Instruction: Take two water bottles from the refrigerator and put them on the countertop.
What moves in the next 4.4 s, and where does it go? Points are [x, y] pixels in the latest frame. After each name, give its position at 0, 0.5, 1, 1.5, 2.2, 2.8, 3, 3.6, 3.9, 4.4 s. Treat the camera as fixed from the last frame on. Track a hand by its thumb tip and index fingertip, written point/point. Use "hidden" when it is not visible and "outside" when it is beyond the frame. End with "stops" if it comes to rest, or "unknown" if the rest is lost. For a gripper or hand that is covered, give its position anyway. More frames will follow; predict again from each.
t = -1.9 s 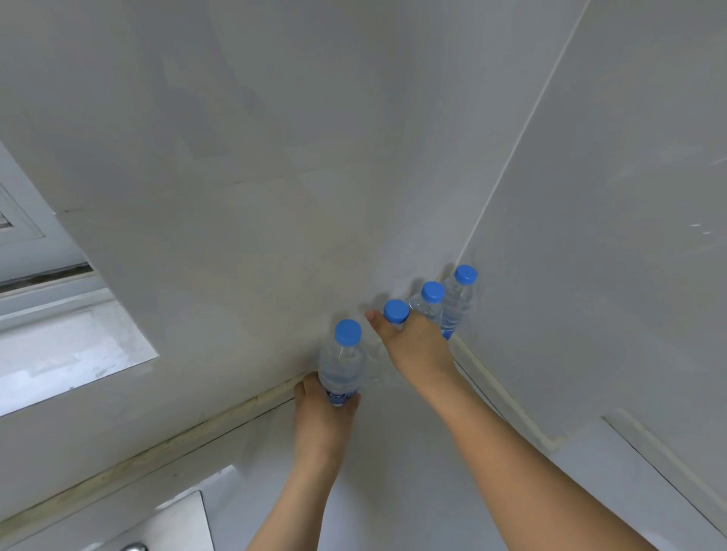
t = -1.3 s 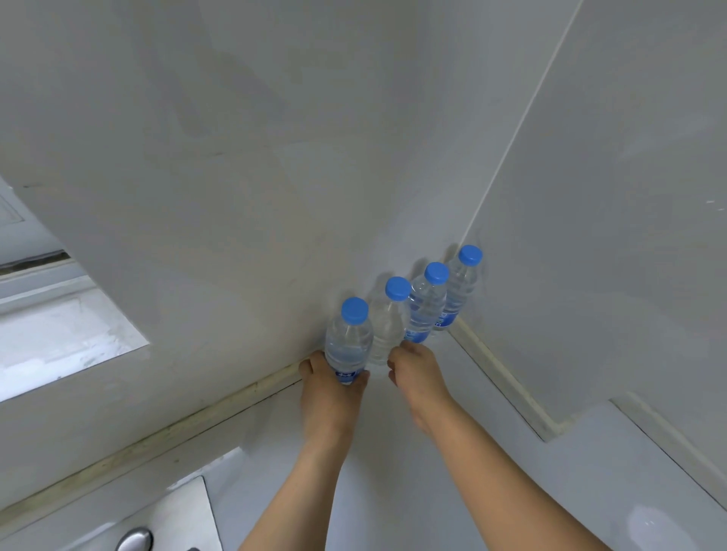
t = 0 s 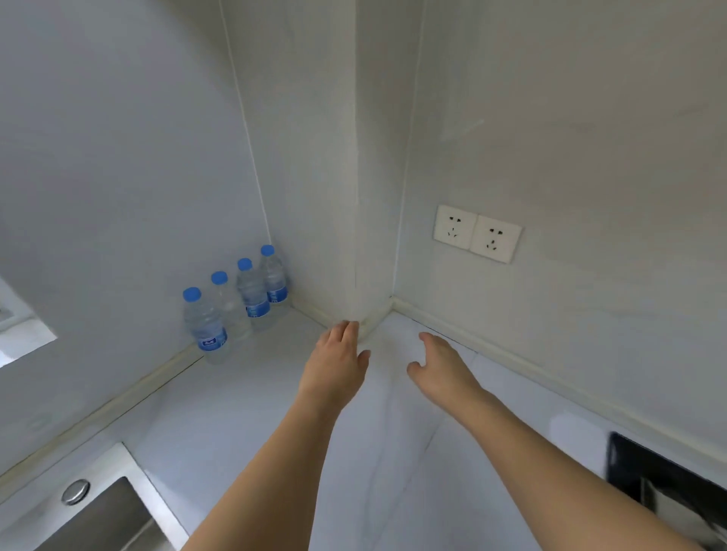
left hand: [367, 345]/[353, 316] [545, 371]/[543, 334] outside unknown
right hand: [412, 359]/[422, 329] [613, 423]/[621, 393] outside unknown

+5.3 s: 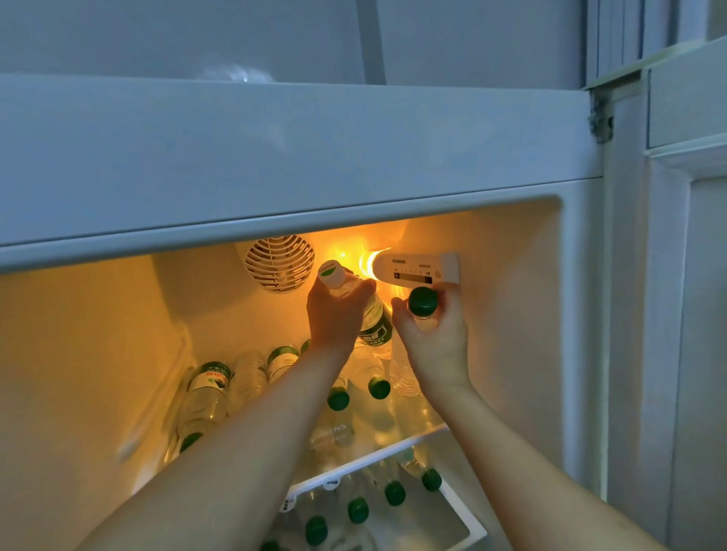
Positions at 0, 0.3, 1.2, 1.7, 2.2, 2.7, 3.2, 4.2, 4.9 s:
white-capped water bottle with dark green label: [365, 309] [345, 323] outside hidden hidden hidden hidden hidden hidden
green-capped unlabeled water bottle: [413, 344] [428, 356] outside hidden hidden hidden hidden hidden hidden
left hand: [373, 280]/[358, 274] [321, 268]/[310, 271] [184, 403]/[185, 411] unknown
right hand: [391, 299]/[419, 276] [425, 287]/[434, 277] [391, 392]/[406, 411] unknown

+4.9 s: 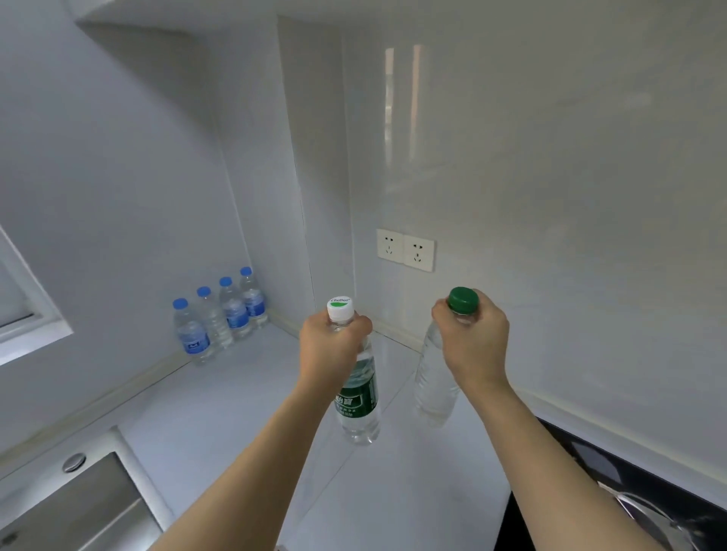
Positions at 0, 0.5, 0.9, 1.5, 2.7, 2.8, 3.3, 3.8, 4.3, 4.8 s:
white-capped water bottle with dark green label: [354, 378] [261, 338] [185, 341] [118, 348] [118, 376] [119, 375] [137, 362] [140, 360] [140, 362] [127, 354]
green-capped unlabeled water bottle: [441, 364] [301, 304] [219, 297] [138, 307] [141, 335] [147, 340] [147, 333] [152, 333] [155, 337] [155, 339]
left hand: [365, 326]/[356, 331] [267, 300]/[263, 310] [187, 310]/[182, 321] [125, 333]/[119, 342] [136, 390]/[122, 387] [138, 392]/[123, 387] [151, 381]/[137, 372] [155, 379]/[139, 370] [154, 379]/[138, 373] [167, 377]/[155, 368]
right hand: [441, 304]/[459, 321] [324, 278]/[331, 285] [240, 281]/[244, 284] [158, 308]/[162, 309] [151, 361]/[172, 352] [158, 367]/[182, 366] [173, 370]/[177, 368] [182, 366]/[179, 368] [184, 370]/[186, 372] [214, 367]/[231, 353]

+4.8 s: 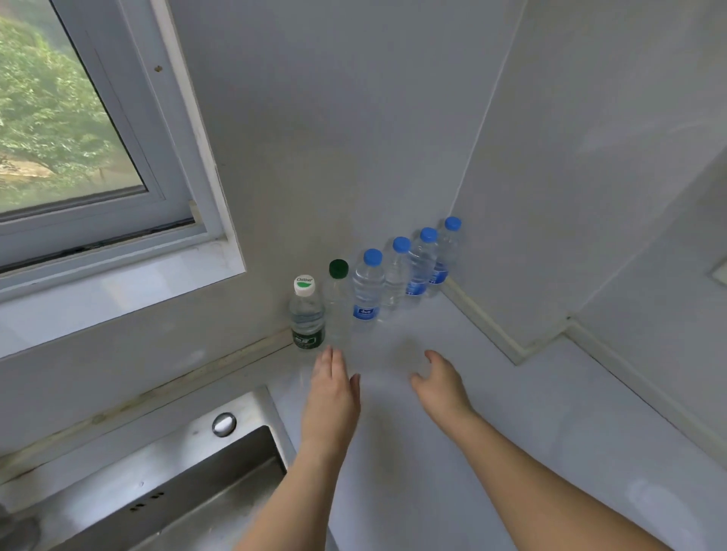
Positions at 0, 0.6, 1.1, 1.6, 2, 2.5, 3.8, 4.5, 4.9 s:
left hand: [354, 371]/[334, 345] [621, 433]/[613, 386] outside unknown
right hand: [413, 374]/[429, 351] [690, 498]/[711, 458] unknown

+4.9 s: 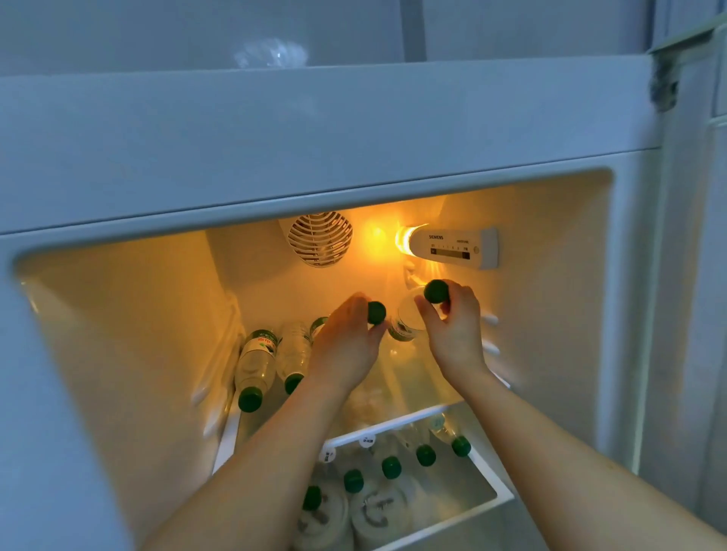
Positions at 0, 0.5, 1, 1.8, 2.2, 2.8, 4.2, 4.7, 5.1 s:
green-capped water bottle with white and green label: [361, 324] [359, 335] [361, 332] [318, 444] hidden hidden hidden hidden hidden
green-capped water bottle with white and green label: [416, 312] [423, 321] [426, 316] [458, 420] outside hidden hidden hidden hidden
left hand: [388, 317]/[370, 298] [363, 264]/[347, 258] [365, 265]/[357, 263] [318, 337]/[309, 340] outside unknown
right hand: [417, 296]/[428, 292] [398, 257]/[411, 248] [412, 258]/[419, 258] [439, 314]/[450, 326] outside unknown

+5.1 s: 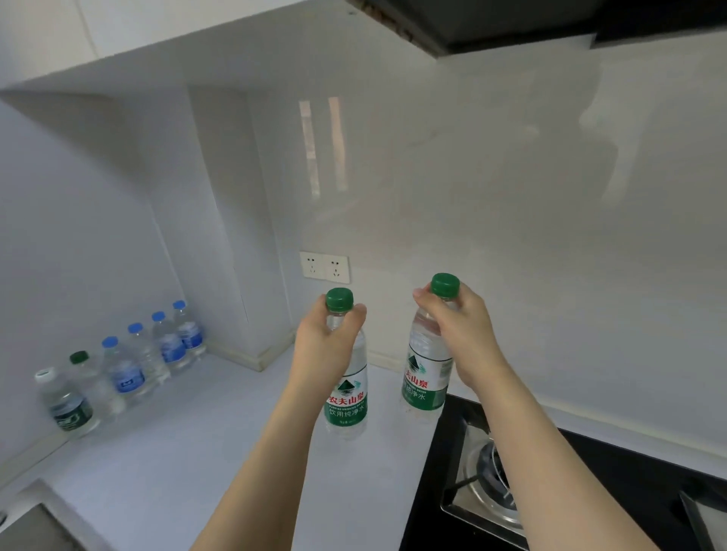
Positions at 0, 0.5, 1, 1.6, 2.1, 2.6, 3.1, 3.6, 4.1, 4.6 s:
green-capped water bottle with white and green label: [344, 368] [336, 318] [286, 325] [185, 336] [162, 336] [170, 334] [181, 346] [184, 346] [178, 338] [167, 329]
green-capped water bottle with white and green label: [431, 348] [399, 319] [346, 324] [242, 330] [207, 331] [201, 330] stops
left hand: [360, 303]/[358, 307] [351, 281]/[348, 283] [300, 295]/[295, 294] [197, 310]/[195, 311] [174, 323]/[169, 322] [181, 324]/[176, 324] [194, 357]/[184, 360] [193, 356]/[185, 362] [189, 350]/[184, 354] [212, 333]/[204, 329]
right hand: [416, 290]/[421, 295] [378, 279]/[381, 281] [328, 289]/[333, 287] [222, 302]/[229, 299] [191, 310]/[196, 308] [187, 315]/[189, 312] [189, 306]/[189, 318] [187, 301]/[188, 317] [199, 305]/[197, 311] [235, 310]/[246, 310]

